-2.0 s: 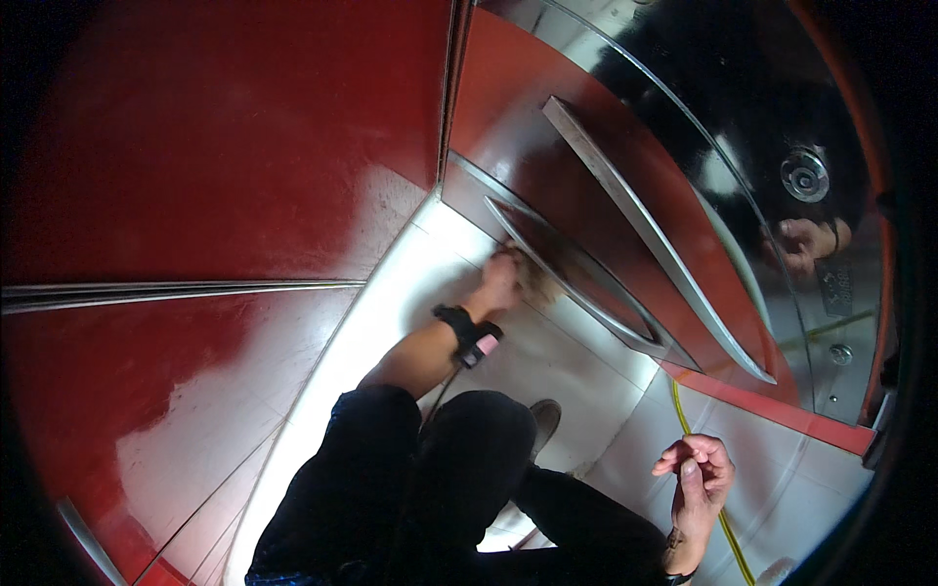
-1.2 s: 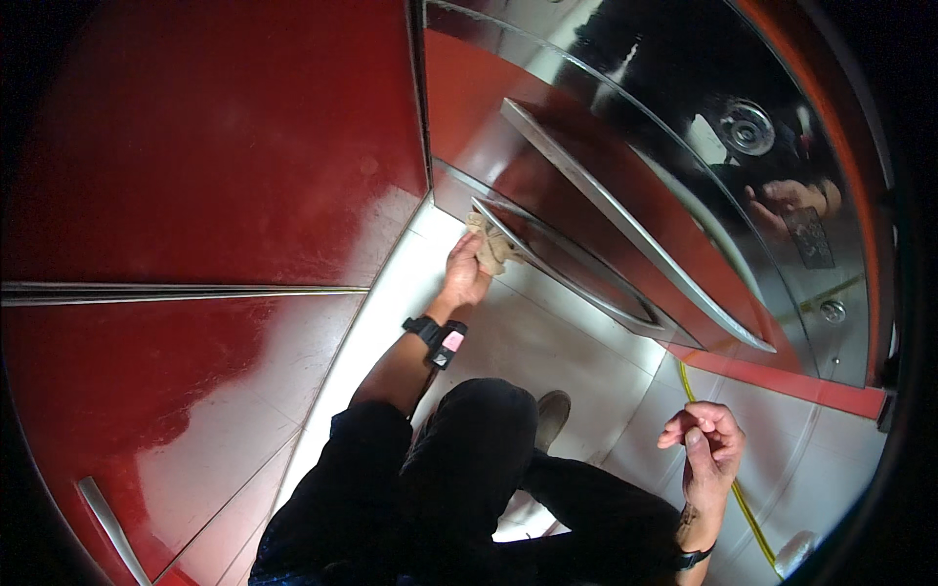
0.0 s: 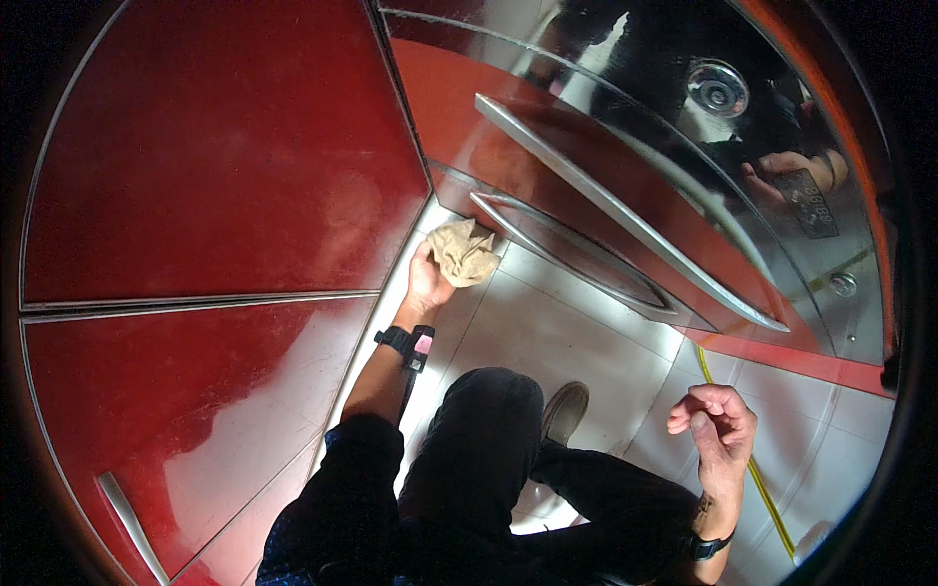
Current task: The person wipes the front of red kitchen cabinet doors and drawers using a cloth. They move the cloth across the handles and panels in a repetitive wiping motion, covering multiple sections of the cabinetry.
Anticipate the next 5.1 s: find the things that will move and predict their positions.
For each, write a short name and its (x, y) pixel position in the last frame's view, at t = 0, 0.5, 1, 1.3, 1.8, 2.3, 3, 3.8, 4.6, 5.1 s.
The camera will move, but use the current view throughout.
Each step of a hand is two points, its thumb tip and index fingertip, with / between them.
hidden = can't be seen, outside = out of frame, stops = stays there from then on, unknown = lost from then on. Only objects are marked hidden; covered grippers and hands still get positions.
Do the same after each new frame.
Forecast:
beige cleaning cloth: (465, 252) (485, 267) (480, 265) (458, 227) (451, 214) (439, 209) (459, 209) (472, 197) (533, 256) (505, 234)
left hand: (433, 231)/(460, 223) (480, 270)/(491, 249) (470, 245)/(476, 235) (456, 226)/(450, 209) (440, 206)/(447, 202) (430, 198)/(424, 191) (442, 202)/(441, 195) (469, 193)/(467, 186) (527, 254)/(531, 242) (495, 216)/(493, 207)

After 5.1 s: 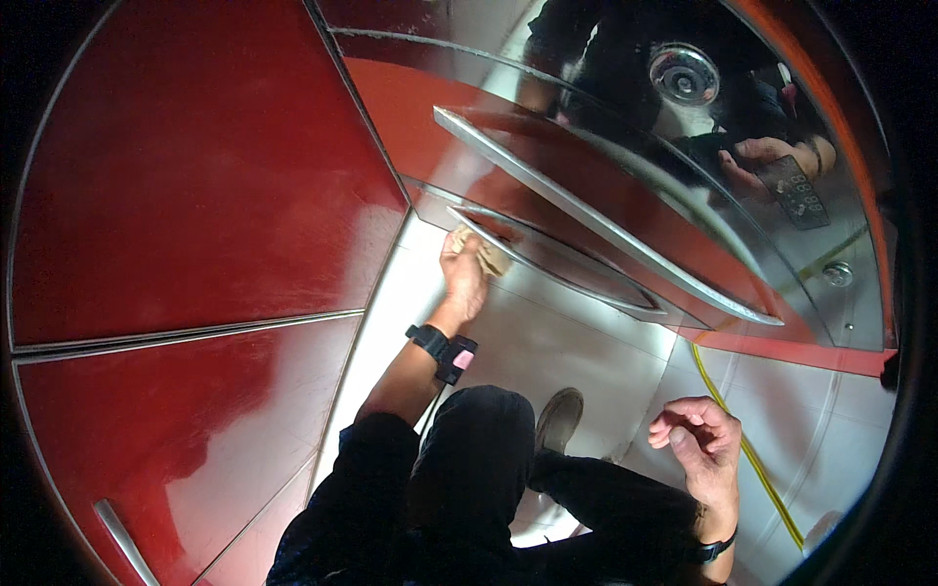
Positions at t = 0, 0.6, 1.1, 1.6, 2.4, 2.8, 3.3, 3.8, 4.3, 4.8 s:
beige cleaning cloth: (482, 251) (490, 260) (466, 254) (489, 279) (565, 303) (474, 257) (553, 346) (630, 311) (525, 294) (531, 297)
left hand: (470, 233)/(469, 224) (491, 250)/(492, 241) (457, 239)/(458, 229) (478, 260)/(480, 252) (541, 284)/(539, 271) (476, 249)/(478, 242) (573, 332)/(577, 335) (623, 327)/(639, 321) (428, 373)/(436, 341) (264, 469)/(269, 453)

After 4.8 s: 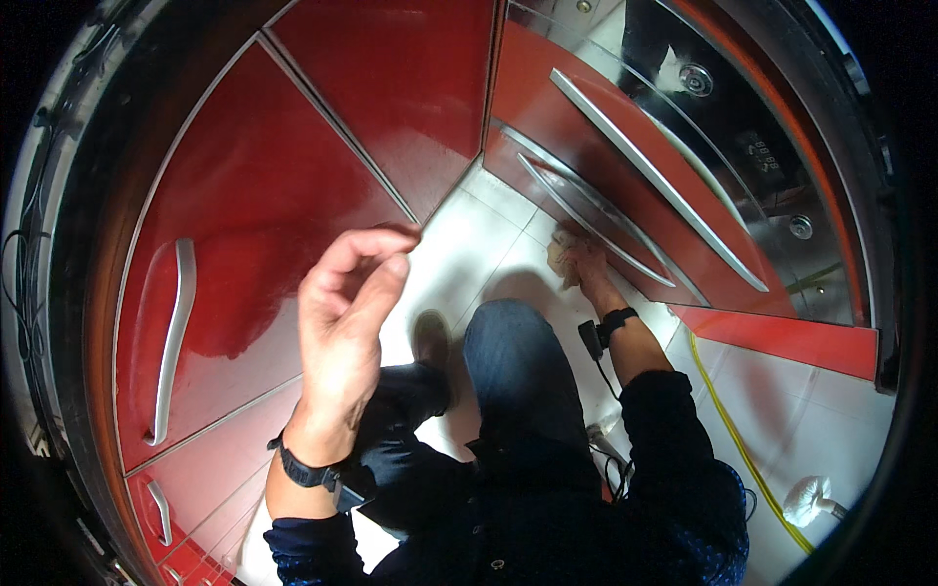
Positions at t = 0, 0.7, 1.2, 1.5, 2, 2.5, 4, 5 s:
beige cleaning cloth: (564, 256) (532, 210) (538, 217) (623, 280) (629, 287) (629, 291) (591, 283) (585, 224)
left hand: (400, 256)/(412, 241) (437, 287)/(444, 268) (466, 280)/(470, 266) (449, 279)/(456, 271) (477, 275)/(490, 269) (464, 265)/(481, 256) (475, 265)/(493, 262) (492, 270)/(509, 267)
right hand: (564, 250)/(568, 242) (556, 214)/(552, 203) (559, 211)/(555, 203) (636, 268)/(630, 257) (644, 276)/(640, 265) (644, 280)/(641, 271) (613, 269)/(609, 256) (591, 241)/(589, 217)

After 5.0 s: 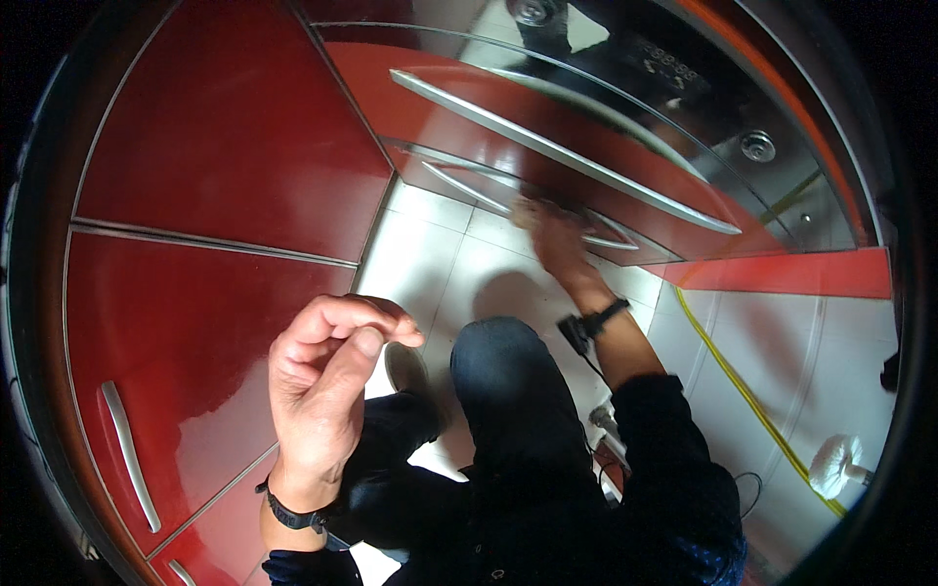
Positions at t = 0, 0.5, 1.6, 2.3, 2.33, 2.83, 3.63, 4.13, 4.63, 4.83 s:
beige cleaning cloth: (525, 212) (515, 207) (571, 228) (461, 190) (474, 192) (630, 255) (541, 223) (581, 235) (536, 230) (553, 231)
left hand: (365, 339)/(382, 331) (378, 346)/(395, 345) (345, 355)/(357, 352) (365, 347)/(379, 350) (369, 345)/(383, 349) (356, 329)/(371, 331) (343, 351)/(357, 351) (312, 349)/(325, 346) (379, 349)/(398, 348) (382, 345)/(405, 349)
right hand: (537, 228)/(527, 203) (527, 218)/(517, 205) (576, 240)/(583, 227) (468, 200)/(470, 195) (477, 204)/(478, 200) (636, 265)/(639, 258) (549, 240)/(552, 237) (593, 241)/(595, 236) (555, 233)/(553, 220) (568, 234)/(569, 226)

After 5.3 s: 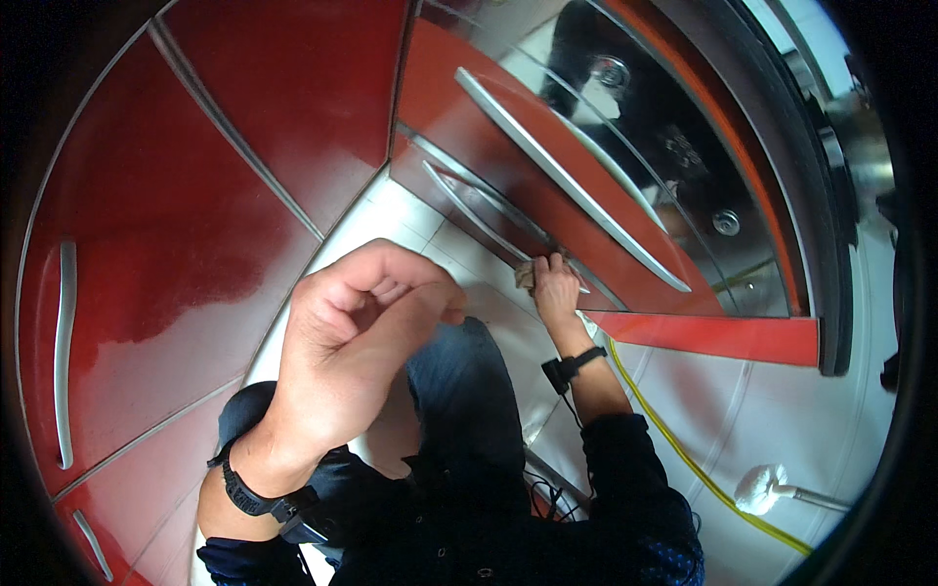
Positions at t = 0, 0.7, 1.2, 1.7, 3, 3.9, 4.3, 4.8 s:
beige cleaning cloth: (529, 274) (645, 305) (605, 264) (593, 245) (569, 249) (571, 231) (510, 169) (482, 136)
left hand: (426, 296)/(451, 297) (424, 256)/(440, 270) (438, 267)/(457, 280) (461, 270)/(474, 290) (440, 256)/(455, 274) (488, 290)/(497, 297) (448, 296)/(459, 304) (421, 299)/(427, 312)
right hand: (541, 276)/(541, 264) (648, 303)/(677, 283) (618, 267)/(627, 239) (605, 257)/(611, 233) (586, 269)/(592, 248) (583, 212)/(589, 194) (526, 138)/(524, 132) (505, 109)/(501, 105)

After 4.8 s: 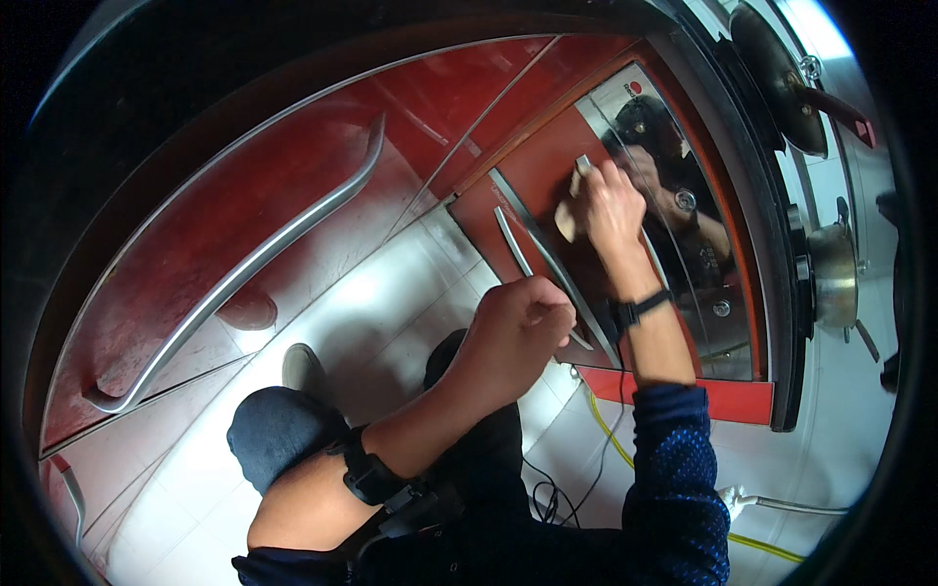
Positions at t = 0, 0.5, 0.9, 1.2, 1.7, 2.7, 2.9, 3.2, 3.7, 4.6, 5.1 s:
beige cleaning cloth: (572, 207) (575, 192) (578, 206) (567, 184) (583, 223) (612, 225) (606, 238) (561, 180) (557, 177) (552, 179) (576, 212)
left hand: (571, 313)/(565, 323) (581, 322)/(576, 327) (582, 338)/(579, 343) (576, 333)/(572, 337) (593, 350)/(588, 356) (609, 357)/(606, 364) (604, 363)/(598, 370) (598, 357)/(591, 361) (587, 369)/(584, 370) (580, 349)/(578, 351) (592, 346)/(592, 352)
right hand: (595, 193)/(594, 189) (594, 194)/(597, 187) (598, 193)/(599, 183) (591, 188)/(596, 178) (602, 205)/(603, 199) (623, 254)/(620, 225) (620, 263)/(615, 236) (581, 202)/(581, 185) (570, 200)/(574, 191) (578, 193)/(579, 186) (586, 208)/(585, 198)

